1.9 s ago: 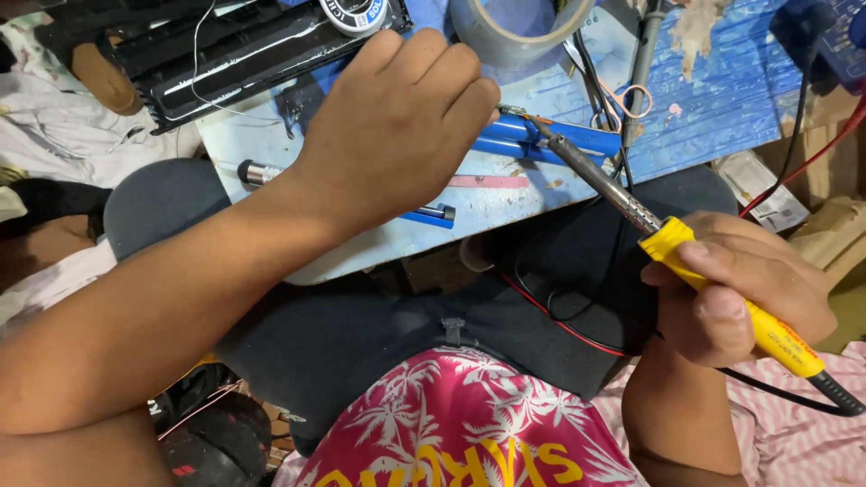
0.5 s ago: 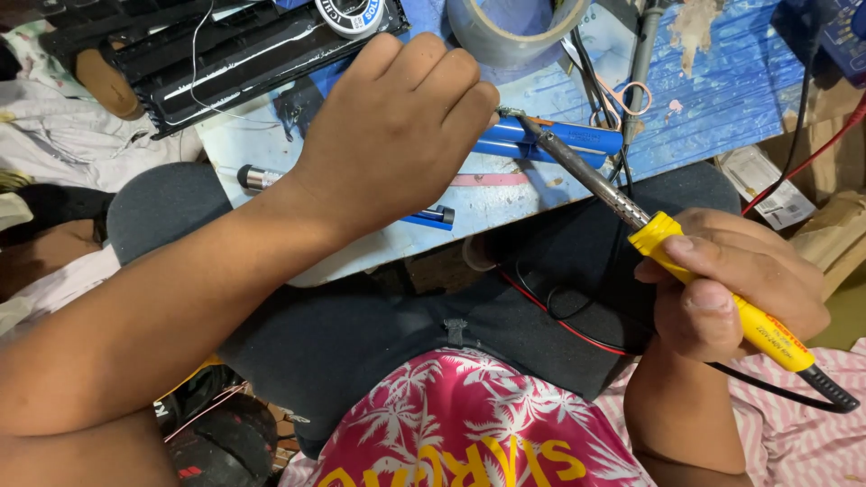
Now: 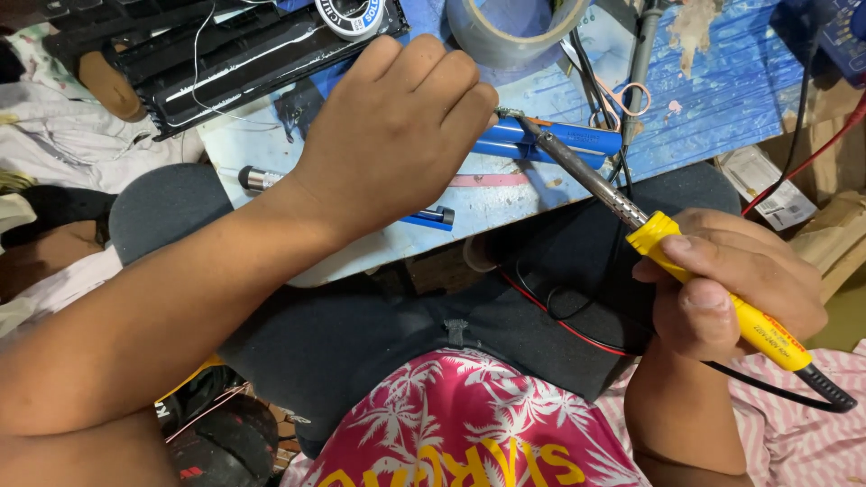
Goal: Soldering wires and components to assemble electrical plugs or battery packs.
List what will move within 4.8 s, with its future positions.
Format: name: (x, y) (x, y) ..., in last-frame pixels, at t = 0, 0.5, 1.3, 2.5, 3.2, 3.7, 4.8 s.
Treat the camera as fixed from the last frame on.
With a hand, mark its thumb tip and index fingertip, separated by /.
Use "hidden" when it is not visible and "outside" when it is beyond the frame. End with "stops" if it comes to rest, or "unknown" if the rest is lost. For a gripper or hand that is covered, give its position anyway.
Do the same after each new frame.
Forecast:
yellow-handled soldering iron: (670, 248) (668, 246) (667, 245) (716, 226) (697, 226) stops
left hand: (471, 92)/(465, 109) (472, 93)/(465, 107) (470, 91)/(467, 106) (490, 103)/(478, 104) stops
right hand: (711, 291)/(674, 240) (715, 289)/(672, 239) (710, 282)/(669, 238) (776, 263)/(735, 222) (761, 261)/(717, 221) (758, 262)/(712, 219) (752, 259)/(707, 220)

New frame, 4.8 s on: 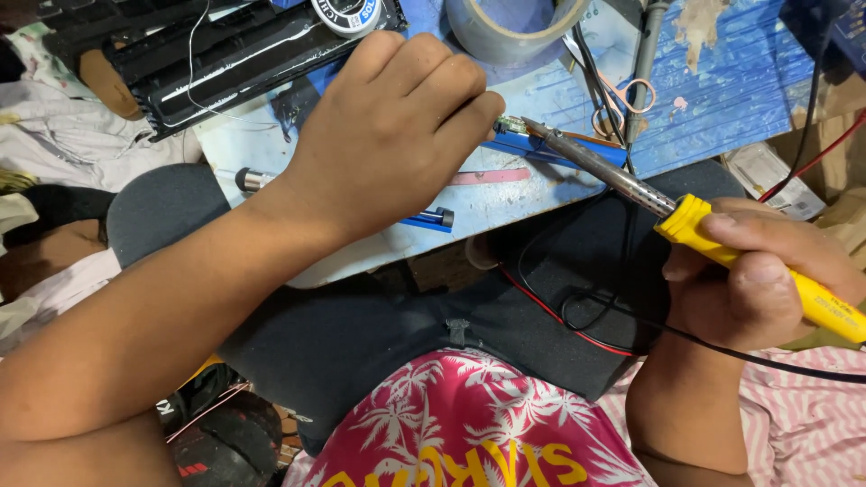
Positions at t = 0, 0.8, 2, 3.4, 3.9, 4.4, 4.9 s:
yellow-handled soldering iron: (697, 225) (717, 224) (707, 237) (683, 235) (682, 236) (734, 237) (735, 245)
blue battery pack with circuit board: (521, 141) (523, 141) (518, 134) (522, 137) (523, 138) (523, 140) (517, 159)
left hand: (488, 97)/(483, 101) (489, 102)/(484, 102) (476, 84)/(460, 103) (488, 92)/(468, 103) (487, 91)/(469, 104) (489, 93)/(472, 105) (493, 151)/(467, 141)
right hand: (760, 260)/(714, 220) (785, 262)/(745, 225) (780, 278)/(729, 240) (739, 270)/(694, 225) (737, 270)/(690, 224) (817, 285)/(768, 248) (817, 297)/(771, 258)

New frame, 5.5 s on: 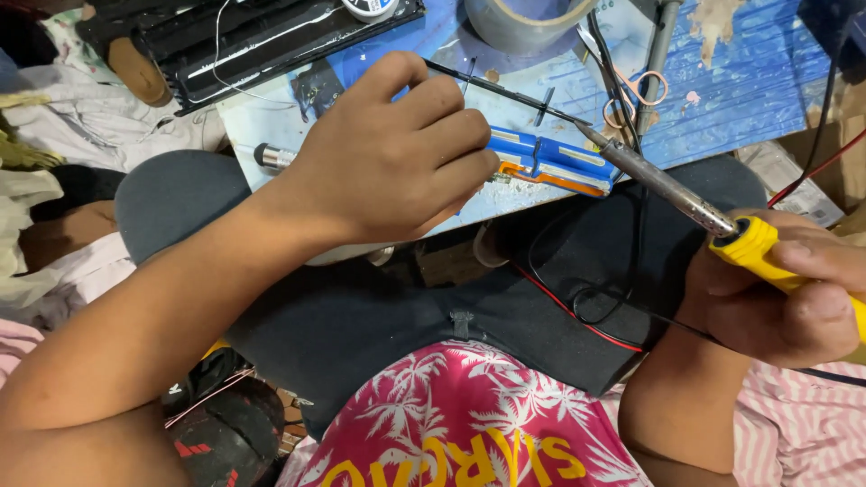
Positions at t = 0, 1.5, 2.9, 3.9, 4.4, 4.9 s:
yellow-handled soldering iron: (747, 245) (752, 237) (641, 299) (635, 294) stops
blue battery pack with circuit board: (517, 153) (464, 163) (480, 159) stops
left hand: (492, 145)/(463, 160) (204, 146)/(216, 133) (467, 195)/(476, 200) (475, 186)/(476, 206) stops
right hand: (827, 297)/(785, 255) (821, 307)/(784, 264) (665, 335)/(664, 305) (655, 329)/(658, 303) stops

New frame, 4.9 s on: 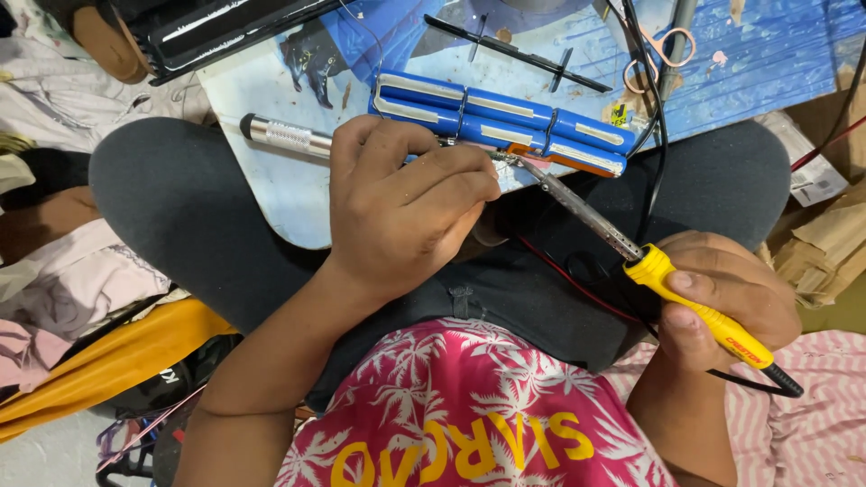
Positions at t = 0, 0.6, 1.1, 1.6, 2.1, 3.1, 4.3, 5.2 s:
yellow-handled soldering iron: (655, 271) (654, 270) (710, 264) (737, 246) (728, 240) (728, 245) (780, 180) (758, 169)
blue battery pack with circuit board: (498, 126) (500, 125) (500, 125) (501, 128) (501, 128) (514, 123) (533, 79) (531, 62)
silver and blue desoldering pump: (304, 139) (304, 139) (304, 139) (294, 152) (293, 175) (476, 174) stops
left hand: (489, 161)/(491, 181) (487, 162)/(490, 183) (354, 127)/(404, 119) (494, 177)/(486, 149) (463, 167)/(468, 148) (474, 93)/(465, 122) (509, 64)/(485, 70) (507, 60)/(490, 63)
right hand: (679, 307)/(682, 282) (679, 304)/(679, 281) (746, 311)/(743, 278) (774, 273)/(729, 262) (759, 257)/(701, 254) (761, 295)/(759, 261) outside/(830, 170) (834, 194)/(806, 157)

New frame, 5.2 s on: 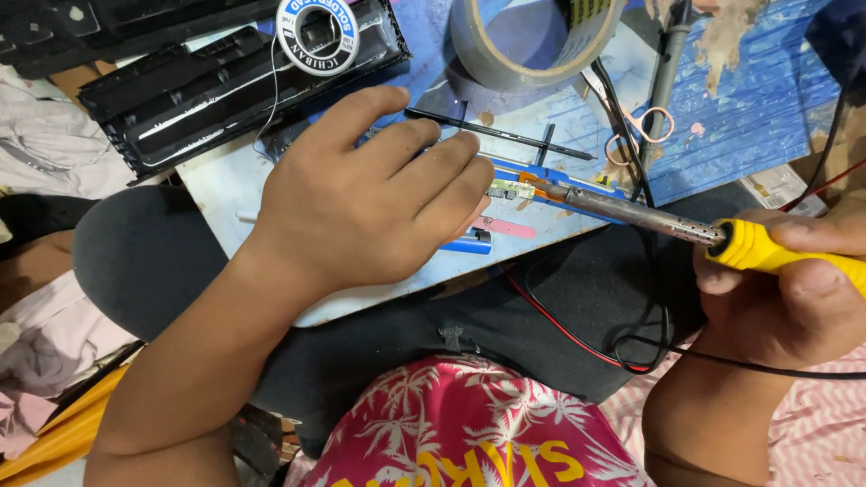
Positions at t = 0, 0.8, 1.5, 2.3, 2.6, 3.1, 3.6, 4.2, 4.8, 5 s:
right hand: (812, 277)/(784, 233) (810, 275)/(781, 234) (810, 276)/(779, 236) (805, 286)/(777, 245) (805, 285)/(776, 243) (810, 289)/(782, 247) (807, 286)/(777, 245) (806, 290)/(778, 250) (797, 286)/(773, 246) (797, 287)/(772, 246)

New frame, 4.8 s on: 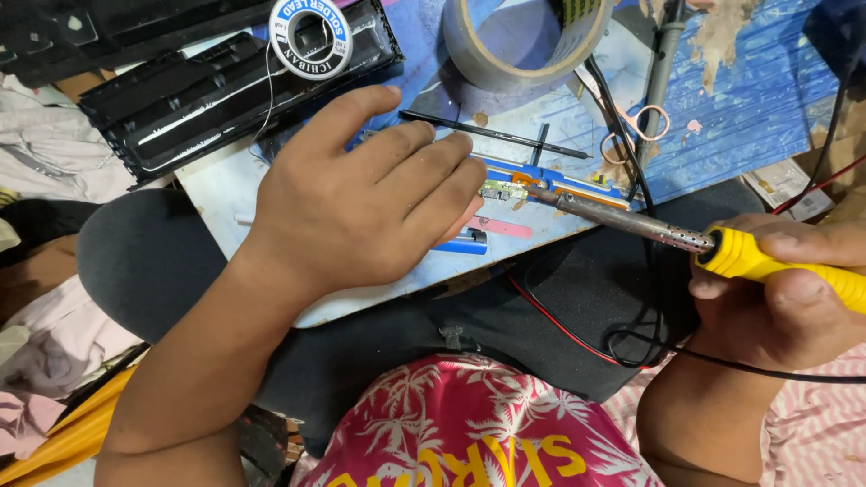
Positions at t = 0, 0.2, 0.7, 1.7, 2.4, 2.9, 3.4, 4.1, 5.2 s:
yellow-handled soldering iron: (728, 252) (728, 252) (761, 250) (740, 317) (707, 324) (675, 334) (659, 324) (648, 319) (648, 319)
blue battery pack with circuit board: (507, 180) (507, 181) (508, 182) (500, 204) (474, 202) (474, 202) (479, 199) stops
left hand: (484, 181)/(469, 166) (483, 180)/(469, 166) (482, 182)/(468, 165) (457, 180)/(459, 193) (257, 194)/(262, 182) (369, 217)/(373, 212) (454, 223)/(453, 238) (469, 218)/(468, 232) (465, 217)/(465, 233)
right hand: (793, 284)/(770, 245) (794, 285)/(769, 244) (841, 283)/(805, 248) (797, 363)/(782, 331) (755, 367)/(751, 332) (689, 369)/(705, 338) (665, 356)/(680, 338) (653, 353)/(666, 336) (654, 350)/(668, 337)

